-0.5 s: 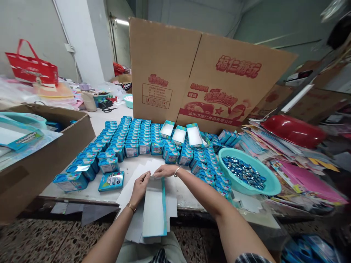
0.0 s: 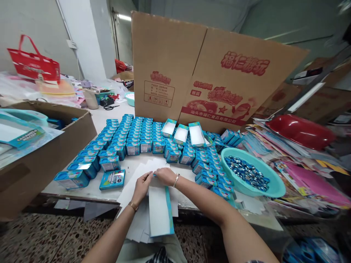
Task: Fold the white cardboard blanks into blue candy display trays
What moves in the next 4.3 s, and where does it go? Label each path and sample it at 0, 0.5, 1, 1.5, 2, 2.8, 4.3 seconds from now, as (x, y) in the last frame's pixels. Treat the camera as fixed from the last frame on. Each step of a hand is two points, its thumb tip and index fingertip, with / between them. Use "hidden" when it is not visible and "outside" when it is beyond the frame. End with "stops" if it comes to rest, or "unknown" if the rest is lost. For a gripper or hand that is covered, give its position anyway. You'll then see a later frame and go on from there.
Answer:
white and blue cardboard tray blank: (160, 207) (161, 207) (160, 208) (151, 209) (150, 194) (144, 200) (187, 130)
white and blue cardboard tray blank: hidden hidden hidden hidden (149, 219) (149, 219) (155, 188)
left hand: (153, 175)/(153, 171) (154, 175)/(155, 172) (155, 175)/(155, 172) (157, 178)/(155, 172) (145, 186)/(152, 176) (133, 190)/(137, 191) (141, 175)/(127, 163)
right hand: (156, 177)/(155, 176) (154, 182)/(154, 175) (158, 180)/(156, 176) (161, 182)/(160, 179) (161, 175)/(162, 175) (152, 182)/(152, 182) (173, 169)/(175, 163)

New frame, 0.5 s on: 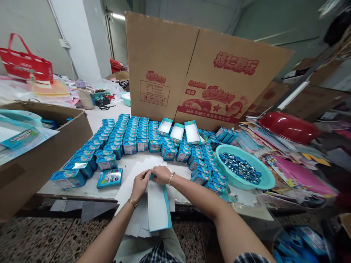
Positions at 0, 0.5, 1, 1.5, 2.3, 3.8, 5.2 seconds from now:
white and blue cardboard tray blank: (159, 203) (158, 204) (149, 205) (148, 191) (143, 197) (184, 128) (184, 128)
white and blue cardboard tray blank: hidden hidden hidden (147, 214) (147, 214) (152, 184) (148, 186)
left hand: (151, 172)/(152, 169) (152, 172)/(153, 169) (154, 174)/(152, 169) (143, 183)/(150, 174) (131, 187)/(136, 188) (138, 172)/(125, 161) (138, 162)/(135, 161)
right hand: (152, 179)/(151, 173) (155, 177)/(154, 174) (159, 178)/(157, 176) (158, 172)/(159, 172) (149, 179)/(150, 179) (169, 165)/(171, 160) (166, 162)/(167, 156)

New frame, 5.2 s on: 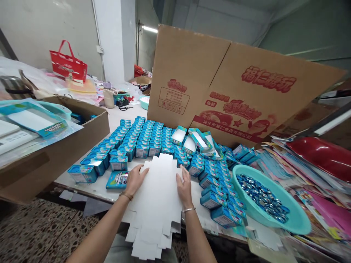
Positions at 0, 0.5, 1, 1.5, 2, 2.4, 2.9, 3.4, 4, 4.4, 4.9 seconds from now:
white and blue cardboard tray blank: (156, 197) (158, 204) (154, 221) (158, 216) (157, 220) (151, 224) (143, 216) (149, 211) (152, 215) (159, 220) (164, 219)
left hand: (149, 169)/(146, 166) (149, 167)/(155, 164) (160, 175)/(160, 175) (157, 172)/(158, 168) (157, 172)/(160, 168) (156, 171)/(158, 167) (150, 196)/(153, 186) (149, 205)/(156, 192) (142, 198)/(145, 195) (148, 207)/(127, 190) (156, 178)/(159, 180)
right hand: (178, 175)/(179, 167) (183, 176)/(181, 165) (170, 177)/(167, 175) (173, 173)/(169, 172) (162, 181)/(162, 180) (158, 183)/(159, 181) (165, 188)/(163, 185) (161, 196)/(162, 191) (149, 201)/(146, 193) (162, 203)/(159, 185) (166, 180)/(164, 184)

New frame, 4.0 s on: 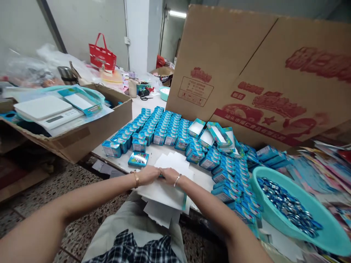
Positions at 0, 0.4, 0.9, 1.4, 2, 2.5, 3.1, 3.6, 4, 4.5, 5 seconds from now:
white and blue cardboard tray blank: (163, 191) (170, 197) (173, 198) (171, 197) (162, 194) (163, 188) (161, 187) (206, 115) (206, 118) stops
white and blue cardboard tray blank: hidden hidden hidden hidden hidden (163, 205) (163, 205) (163, 205) (168, 188) (171, 185) (173, 186)
left hand: (157, 175)/(160, 174) (162, 182)/(145, 165) (171, 161)/(173, 163) (170, 160)/(172, 163) unknown
right hand: (162, 179)/(160, 173) (174, 182)/(173, 167) (179, 165)/(177, 168) (182, 168)/(181, 166) (177, 171)/(176, 170) (181, 176)/(181, 173) (171, 178)/(170, 177) (220, 135)/(223, 130) (183, 190)/(194, 184) (187, 180)/(194, 174) (188, 179)/(193, 165)

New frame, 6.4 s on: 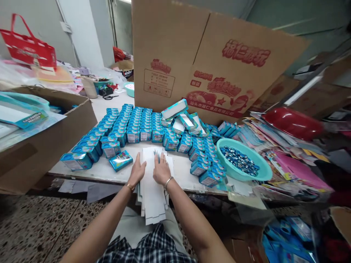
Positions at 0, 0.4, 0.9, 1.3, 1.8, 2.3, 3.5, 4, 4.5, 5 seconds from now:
white and blue cardboard tray blank: (153, 186) (153, 184) (154, 183) (156, 185) (156, 181) (154, 187) (156, 190) (141, 186) (143, 182) (146, 182)
left hand: (146, 161)/(140, 152) (140, 166)/(138, 153) (142, 170)/(142, 156) (148, 164)/(145, 155) (142, 156)/(143, 148) (148, 151)/(152, 151) (151, 151)/(149, 146) (152, 172)/(152, 168) (143, 174)/(144, 172) (136, 172)/(138, 174)
right hand: (157, 170)/(159, 154) (163, 171)/(161, 157) (163, 169)/(162, 155) (162, 170)/(162, 155) (168, 158)/(167, 149) (162, 151)/(159, 153) (154, 159)/(153, 157) (166, 168)/(166, 167) (156, 169)/(156, 167) (145, 174)/(148, 173)

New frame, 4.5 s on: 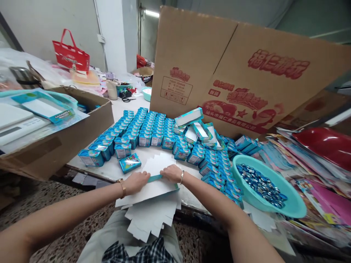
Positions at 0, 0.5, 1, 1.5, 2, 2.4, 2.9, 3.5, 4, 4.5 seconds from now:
white and blue cardboard tray blank: (148, 190) (152, 191) (156, 182) (152, 195) (153, 198) (151, 203) (154, 204) (156, 190) (159, 190) (221, 128)
left hand: (149, 181)/(150, 179) (143, 178)/(145, 180) (152, 165)/(147, 154) (156, 169)/(156, 162) (152, 167)/(150, 162) (159, 170)/(157, 162) (154, 187)/(156, 175) (161, 182)/(163, 173) (145, 180)/(150, 182) (149, 165)/(145, 155)
right hand: (163, 178)/(163, 176) (152, 182)/(155, 181) (166, 165)/(167, 154) (164, 163)/(162, 166) (164, 163)/(161, 168) (158, 174)/(158, 172) (168, 181)/(166, 176) (167, 180)/(168, 173) (169, 178)/(168, 178) (217, 138)/(224, 133)

